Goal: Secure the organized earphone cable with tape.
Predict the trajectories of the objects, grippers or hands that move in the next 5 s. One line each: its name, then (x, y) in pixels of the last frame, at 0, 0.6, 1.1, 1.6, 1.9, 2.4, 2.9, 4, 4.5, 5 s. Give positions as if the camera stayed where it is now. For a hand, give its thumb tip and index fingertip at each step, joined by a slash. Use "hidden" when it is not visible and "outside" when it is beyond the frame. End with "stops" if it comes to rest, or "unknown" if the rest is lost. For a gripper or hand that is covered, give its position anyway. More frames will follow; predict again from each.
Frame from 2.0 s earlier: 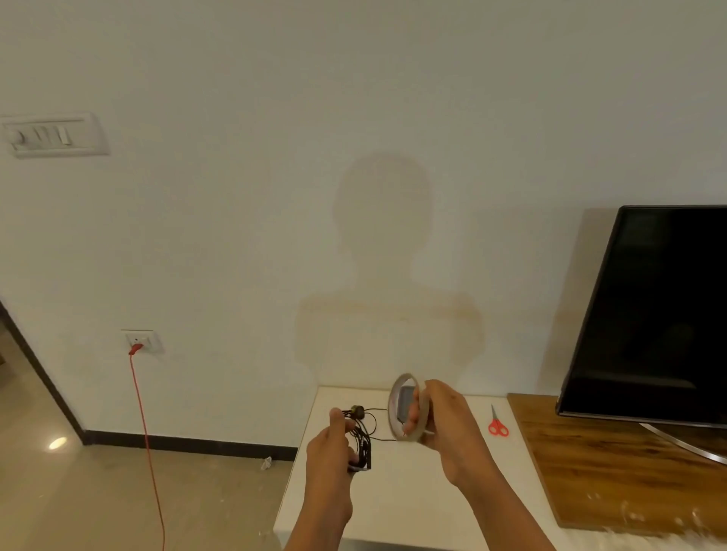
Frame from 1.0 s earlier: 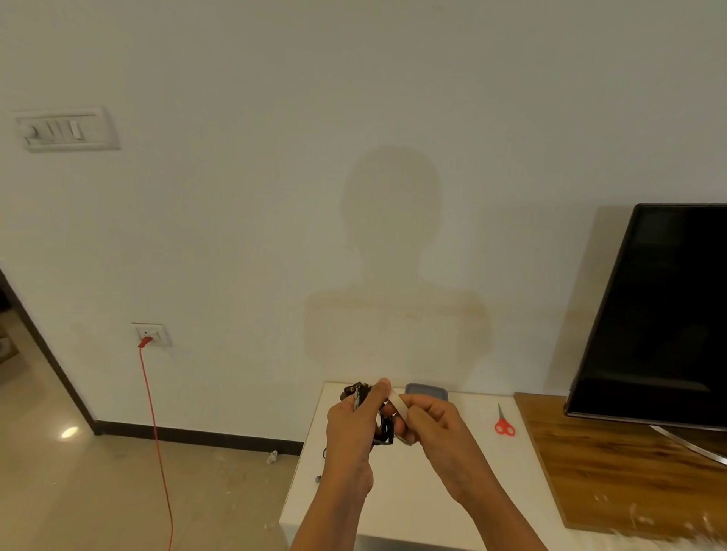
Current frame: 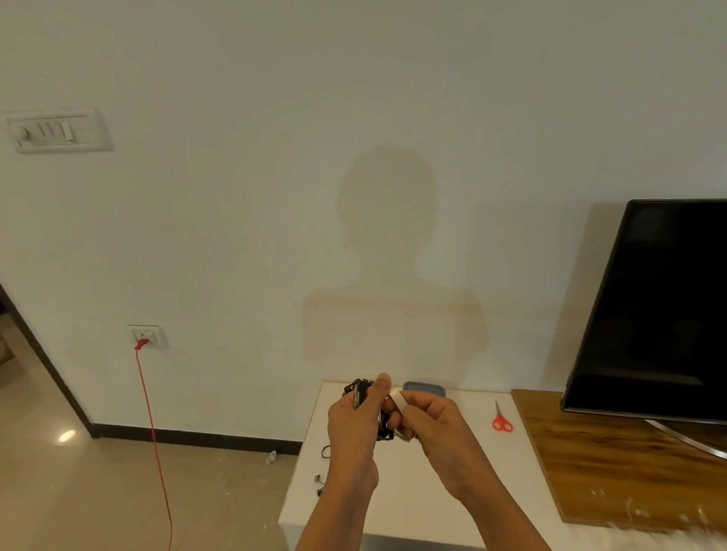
coiled black earphones: (370, 410) (369, 408) (362, 403) (378, 400) (380, 404) (388, 410) (383, 442) (386, 430) (400, 433) (402, 432)
roll of clear tape: (401, 414) (400, 414) (406, 404) (418, 417) (417, 422) (421, 426) (418, 439) (423, 427) (439, 455) (443, 446)
left hand: (388, 376)/(392, 400) (386, 374)/(393, 397) (373, 368)/(383, 388) (404, 399)/(406, 405) (400, 401)/(404, 416) (400, 411)/(407, 418) (401, 425)/(399, 444) (396, 417)/(397, 421) (407, 421)/(407, 421) (394, 421)/(412, 426)
right hand: (397, 405)/(377, 406) (403, 403)/(378, 404) (415, 407)/(392, 389) (407, 407)/(402, 383) (405, 410)/(403, 388) (410, 414)/(406, 404) (405, 425)/(401, 421) (407, 424)/(412, 416) (417, 433)/(415, 436) (421, 412)/(421, 419)

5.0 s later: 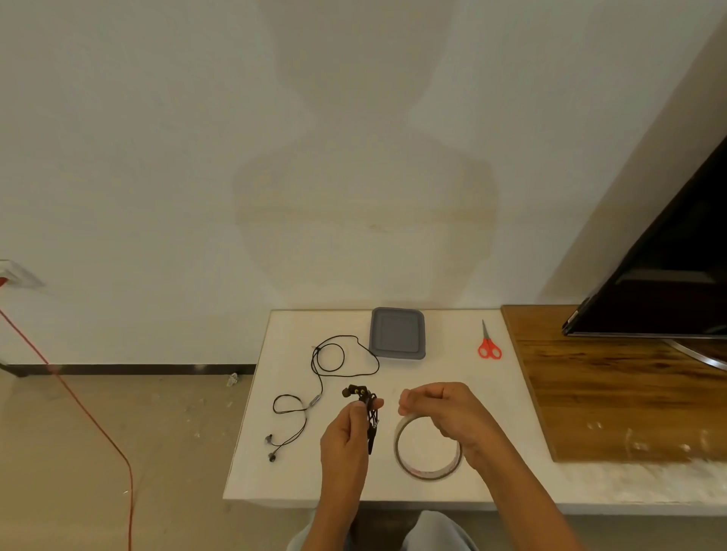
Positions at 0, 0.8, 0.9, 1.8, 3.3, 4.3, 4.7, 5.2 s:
coiled black earphones: (368, 417) (372, 426) (371, 427) (367, 440) (376, 460) (380, 455) (376, 447) (378, 435)
roll of clear tape: (428, 446) (415, 484) (413, 491) (405, 499) (422, 501) (426, 503) (415, 494) (419, 468)
left hand: (357, 402)/(382, 405) (367, 421)/(392, 430) (362, 423)/(387, 432) (359, 432)/(385, 426) (377, 433)/(380, 445) (369, 463)/(384, 450) (370, 449)/(377, 440) (374, 428)/(380, 425)
right hand: (396, 394)/(396, 405) (371, 422)/(380, 435) (369, 426)/(378, 438) (366, 434)/(368, 440) (376, 444)/(380, 448) (383, 447)/(378, 450) (375, 437)/(374, 438) (377, 424)/(377, 422)

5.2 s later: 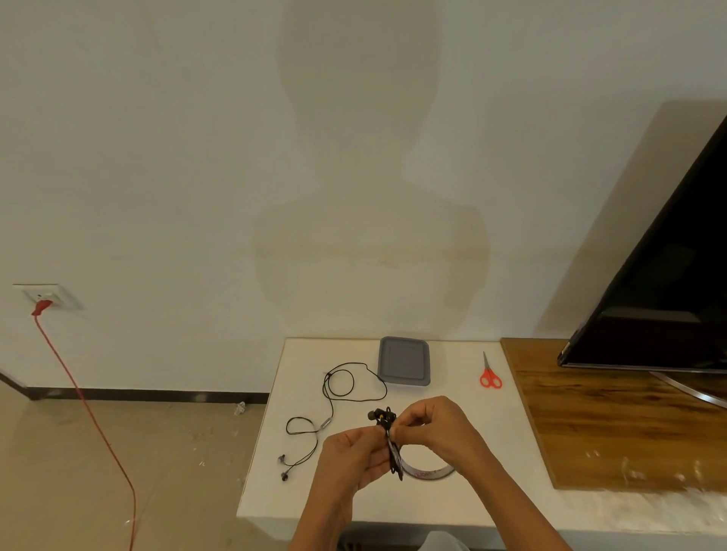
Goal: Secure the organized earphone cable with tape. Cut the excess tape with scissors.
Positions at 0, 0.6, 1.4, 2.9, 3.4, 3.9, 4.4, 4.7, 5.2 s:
coiled black earphones: (390, 442) (388, 428) (406, 420) (406, 436) (400, 430) (396, 431) (393, 414) (388, 393) (396, 396)
roll of clear tape: (427, 456) (419, 439) (443, 421) (427, 430) stops
red-handled scissors: (488, 374) (488, 374) (488, 374) (473, 447) (427, 461) (416, 452) (416, 464) (420, 468) (420, 468)
left hand: (386, 435)/(391, 434) (392, 427)/(393, 424) (411, 422)/(410, 429) (413, 432)/(411, 440) (408, 430)/(404, 437) (404, 432)/(400, 442) (396, 411)/(399, 415) (394, 391)/(396, 394) (401, 389)/(406, 385)
right hand: (389, 432)/(388, 430) (389, 417)/(410, 404) (426, 421)/(428, 422) (472, 452)/(479, 463) (425, 463)/(420, 474) (413, 449)/(409, 460) (417, 459)/(424, 458) (420, 382)/(408, 392) (407, 381)/(402, 380)

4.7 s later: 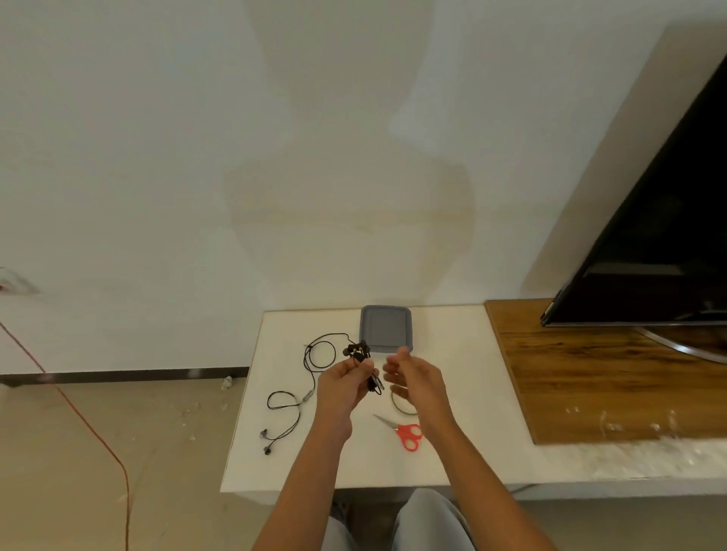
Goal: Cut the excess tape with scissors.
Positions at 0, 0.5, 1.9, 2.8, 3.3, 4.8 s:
coiled black earphones: (365, 366) (364, 375) (347, 419) (342, 428) (343, 424) (329, 436)
left hand: (371, 363)/(373, 366) (369, 367)/(376, 361) (332, 408)/(338, 396) (335, 414)/(335, 409) (342, 423)/(339, 414) (326, 407)/(332, 420)
right hand: (398, 353)/(387, 363) (375, 358)/(371, 357) (338, 407)/(331, 416) (343, 404)/(332, 422) (350, 418)/(335, 428) (337, 427)/(319, 445)

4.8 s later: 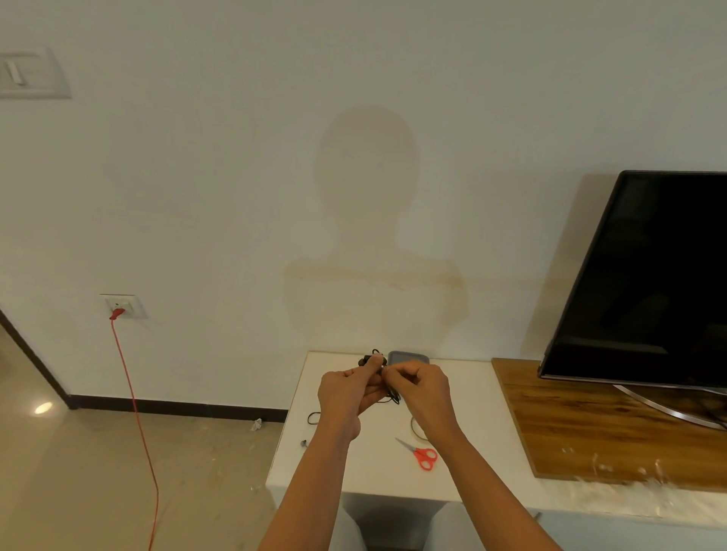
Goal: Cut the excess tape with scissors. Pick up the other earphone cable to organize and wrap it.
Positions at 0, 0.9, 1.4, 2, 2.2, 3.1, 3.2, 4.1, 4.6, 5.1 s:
coiled black earphones: (382, 375) (375, 379) (372, 396) (372, 443) stops
black earphones with inline remote: (316, 418) (316, 418) (316, 418) (316, 418) (316, 418) (350, 357) (351, 335) (384, 264) (410, 283) (461, 326)
left hand: (381, 360)/(382, 373) (375, 373)/(380, 378) (375, 396)/(374, 404) (366, 427)/(368, 433) (363, 429)/(365, 430) (342, 420)/(338, 420) (344, 403)/(341, 407) (338, 379)/(343, 385) (382, 312)/(392, 317) (354, 327)/(357, 353)
right hand: (387, 369)/(377, 375) (382, 374)/(375, 382) (384, 399)/(373, 402) (377, 421)/(372, 419) (372, 431)/(371, 424) (389, 428)/(387, 417) (383, 412)/(380, 397) (421, 299)/(409, 294) (397, 285)/(384, 284) (459, 315)/(448, 314)

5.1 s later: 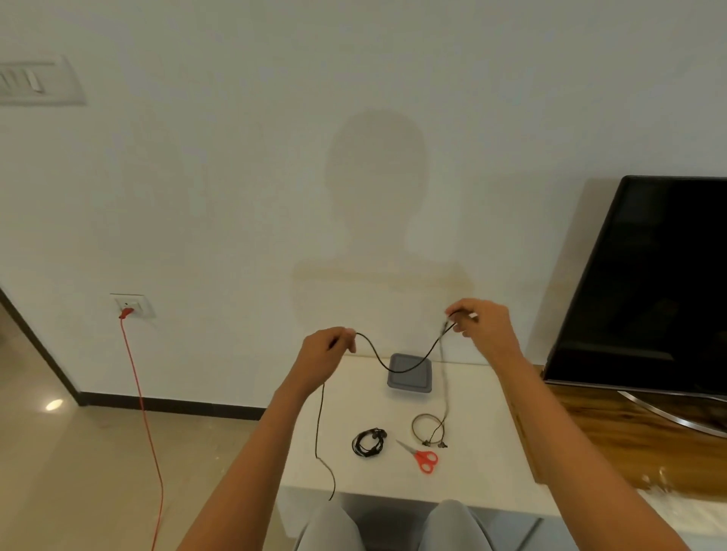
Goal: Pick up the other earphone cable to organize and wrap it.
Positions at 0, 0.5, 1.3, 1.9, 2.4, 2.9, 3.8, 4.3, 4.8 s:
black earphones with inline remote: (445, 328) (413, 372) (383, 413) (397, 414) (420, 403) (418, 396) (412, 393) (404, 364) (403, 328)
left hand: (354, 329)/(356, 354) (400, 332)/(395, 351) (381, 323)/(379, 354) (386, 327)/(382, 358) (376, 352)/(395, 354) (374, 328)/(383, 341) (367, 328)/(377, 346) (325, 265)/(337, 276) (377, 316)/(389, 339)
right hand: (458, 318)/(447, 317) (405, 347)/(395, 334) (386, 344)/(377, 343) (397, 339)/(387, 338) (415, 325)/(408, 324) (407, 322)/(400, 323) (406, 316)/(407, 324) (391, 349)/(386, 364) (383, 320)/(388, 321)

